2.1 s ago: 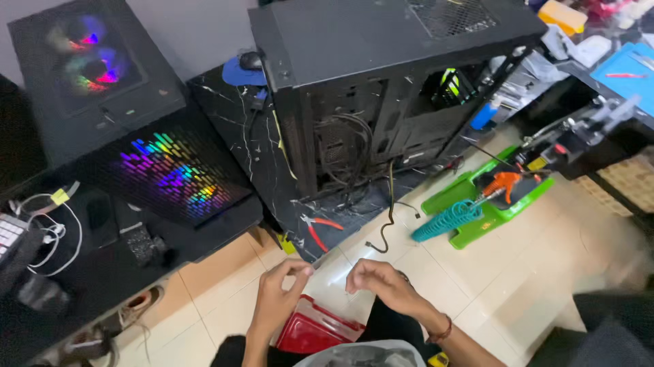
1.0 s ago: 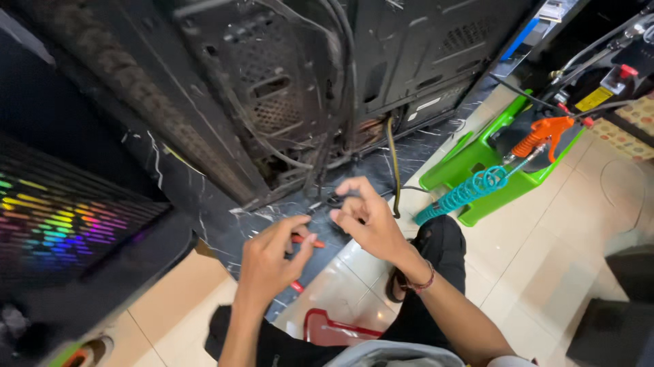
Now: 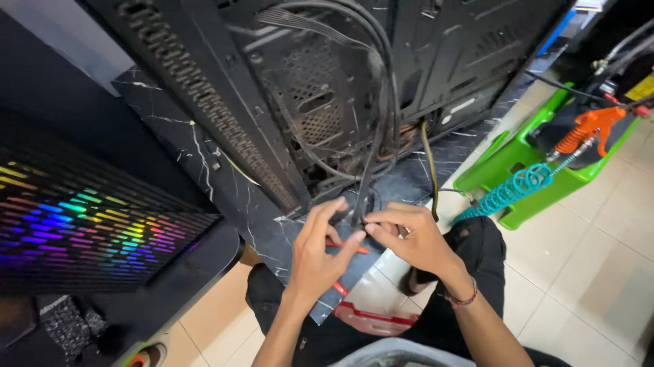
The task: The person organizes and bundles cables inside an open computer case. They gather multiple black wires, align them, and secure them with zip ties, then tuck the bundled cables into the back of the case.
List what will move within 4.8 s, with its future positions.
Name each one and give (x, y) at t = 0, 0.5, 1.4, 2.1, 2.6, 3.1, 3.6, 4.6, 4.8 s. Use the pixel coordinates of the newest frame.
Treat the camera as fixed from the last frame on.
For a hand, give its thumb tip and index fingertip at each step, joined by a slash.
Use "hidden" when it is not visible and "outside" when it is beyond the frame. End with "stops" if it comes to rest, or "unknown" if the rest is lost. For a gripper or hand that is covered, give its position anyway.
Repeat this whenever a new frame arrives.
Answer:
bundle of black case cables: (372, 168) (351, 157) (342, 145) (334, 130) (331, 133) (333, 160) (333, 156) (332, 154) (340, 142)
yellow and black power cable: (430, 163) (430, 163) (430, 163) (430, 163) (430, 163) (430, 163) (416, 157) (438, 137) (436, 132)
left hand: (359, 234)/(345, 203) (329, 216)/(337, 215) (342, 178)/(344, 187) (337, 202)/(344, 201) (330, 224)/(340, 217) (398, 173)/(390, 188) (408, 175)/(413, 173) (404, 177)/(408, 173) (404, 153)/(406, 137)
right hand: (372, 226)/(363, 221) (357, 167)/(360, 154) (354, 187)/(350, 182) (378, 188)/(371, 180) (366, 186)/(367, 180) (381, 200)/(381, 196) (420, 178)/(423, 164) (419, 144)/(429, 139) (423, 137)/(424, 138)

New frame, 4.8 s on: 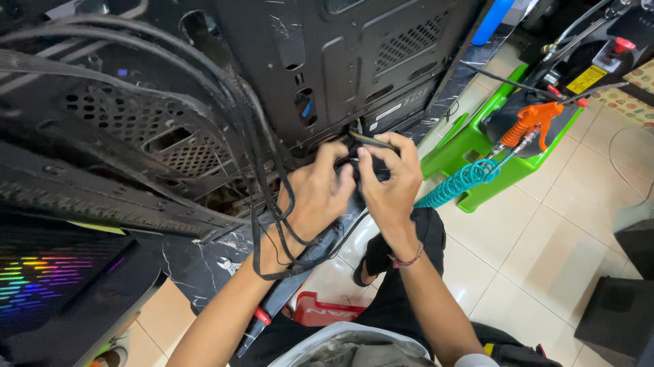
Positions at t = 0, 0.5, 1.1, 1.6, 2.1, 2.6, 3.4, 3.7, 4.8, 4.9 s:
bundle of black case cables: (268, 194) (293, 199) (286, 199) (267, 204) (263, 204) (267, 197) (274, 187) (285, 189) (267, 182) (259, 186)
yellow and black power cable: (376, 143) (378, 145) (383, 147) (381, 148) (377, 149) (370, 160) (360, 162) (352, 154) stops
left hand: (347, 169)/(347, 150) (355, 125)/(356, 121) (359, 126)/(373, 161) (360, 126)/(369, 166) (366, 158)/(357, 128) (358, 172)/(354, 174) (326, 205)/(335, 198) (324, 210)/(329, 188) (278, 177)/(270, 165) (284, 176)/(273, 170)
right hand: (364, 148)/(365, 148) (369, 153)/(366, 153) (369, 153)/(367, 156) (367, 155)/(368, 157) (359, 171)/(368, 171) (354, 199)/(362, 196) (352, 195)/(349, 192) (342, 192)/(336, 191) (304, 176)/(317, 165) (298, 175)/(306, 151)

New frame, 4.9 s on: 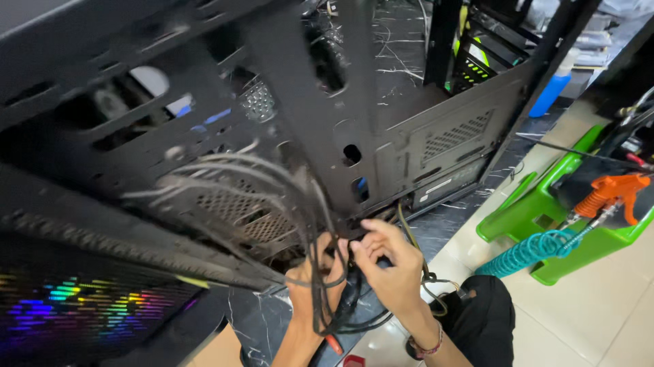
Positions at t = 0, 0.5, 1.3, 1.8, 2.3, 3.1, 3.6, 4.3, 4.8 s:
bundle of black case cables: (319, 250) (309, 257) (355, 252) (358, 252) (359, 248) (356, 244) (347, 253) (343, 258) (349, 248)
left hand: (341, 243)/(332, 237) (346, 247)/(343, 247) (341, 276)/(348, 257) (336, 265)/(339, 240) (355, 252)/(358, 260) (358, 282)/(349, 280) (326, 254)/(343, 252) (330, 268)/(327, 263) (303, 253)/(305, 260)
right hand: (354, 245)/(363, 224) (367, 243)/(370, 231) (360, 246)/(385, 229) (364, 257)/(388, 247) (367, 264)/(381, 272) (334, 259)/(334, 262) (350, 272)/(356, 290) (384, 290)/(392, 311) (367, 246)/(362, 222)

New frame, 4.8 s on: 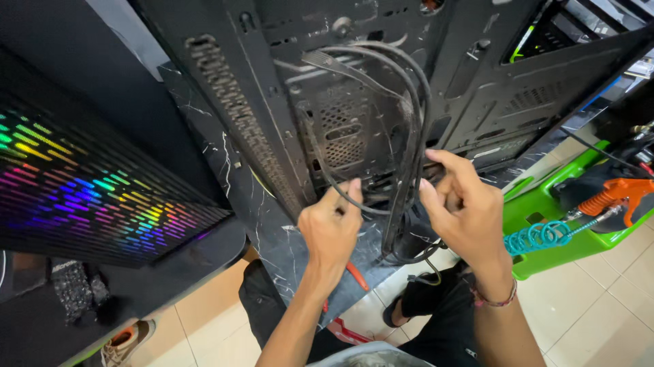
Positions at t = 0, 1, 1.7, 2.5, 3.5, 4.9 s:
bundle of black case cables: (407, 183) (400, 190) (421, 180) (411, 150) (405, 137) (406, 145)
sleeved 24-pin power cable: hidden hidden hidden hidden (408, 120) (429, 124)
left hand: (355, 185)/(354, 192) (391, 189)/(398, 196) (361, 216)/(362, 216) (441, 176)/(413, 203) (406, 154)/(385, 133) (422, 192)/(375, 203)
right hand: (426, 182)/(429, 157) (438, 250)/(431, 244) (456, 184)/(450, 144) (446, 222)/(422, 228) (428, 136)/(399, 122) (429, 152)/(450, 122)

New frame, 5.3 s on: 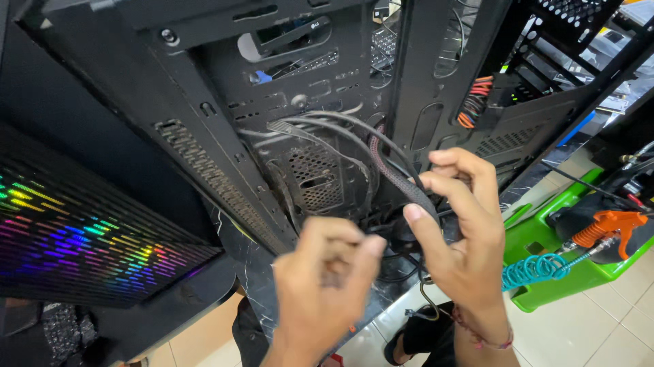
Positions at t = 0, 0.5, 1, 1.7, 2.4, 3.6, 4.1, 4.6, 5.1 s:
sleeved 24-pin power cable: (407, 188) (408, 202) (398, 204) (390, 196) (382, 182) (402, 177) (390, 184) (393, 183) (399, 176)
left hand: (378, 244)/(359, 241) (385, 182)/(379, 194) (385, 184)/(389, 187) (399, 198)/(386, 198) (396, 220)/(392, 224) (421, 230)/(414, 227) (373, 177)/(381, 172) (392, 175)/(387, 166) (380, 175)/(386, 165)
right hand: (414, 205)/(420, 184) (433, 233)/(428, 203) (455, 232)/(429, 209) (436, 214)/(415, 202) (382, 200)/(388, 194) (404, 187)/(399, 193) (389, 198)/(377, 192) (396, 197)/(382, 184) (398, 188)/(390, 185)

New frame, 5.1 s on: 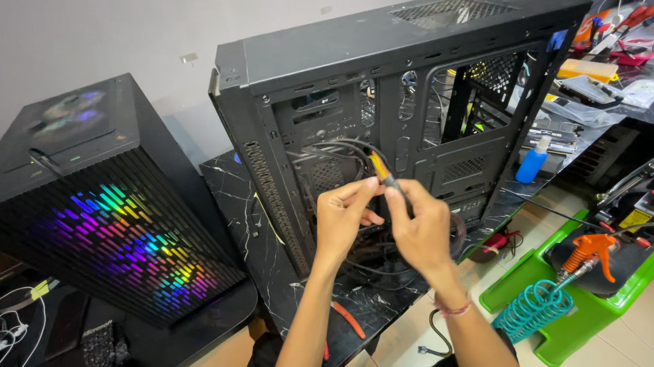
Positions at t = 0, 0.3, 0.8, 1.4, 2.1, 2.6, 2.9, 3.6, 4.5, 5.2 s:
bundle of black case cables: (360, 163) (360, 163) (360, 163) (360, 163) (360, 163) (360, 163) (380, 216) (376, 206) (370, 213) (370, 213)
sleeved 24-pin power cable: (389, 183) (391, 182) (388, 181) (371, 204) (375, 219) (333, 252) (359, 248) (354, 228) (365, 261) (435, 341)
black cable with blue USB plug: hidden hidden hidden hidden hidden (374, 180) (377, 191) (377, 191) (426, 237) (459, 302)
left hand: (376, 182)/(380, 178) (376, 185)/(378, 176) (374, 184)/(370, 181) (360, 187)/(357, 199) (384, 226)/(380, 207) (342, 241)/(336, 228) (371, 219)/(375, 211) (368, 206)/(372, 205) (377, 233)/(377, 224) (439, 323)/(432, 294)
right hand: (389, 191)/(383, 189) (394, 186)/(386, 193) (391, 190)/(384, 200) (371, 211)/(367, 221) (369, 246)/(369, 227) (374, 201)/(389, 189) (390, 209)/(388, 203) (388, 207)/(384, 191) (438, 261)/(429, 262) (466, 285)/(444, 329)

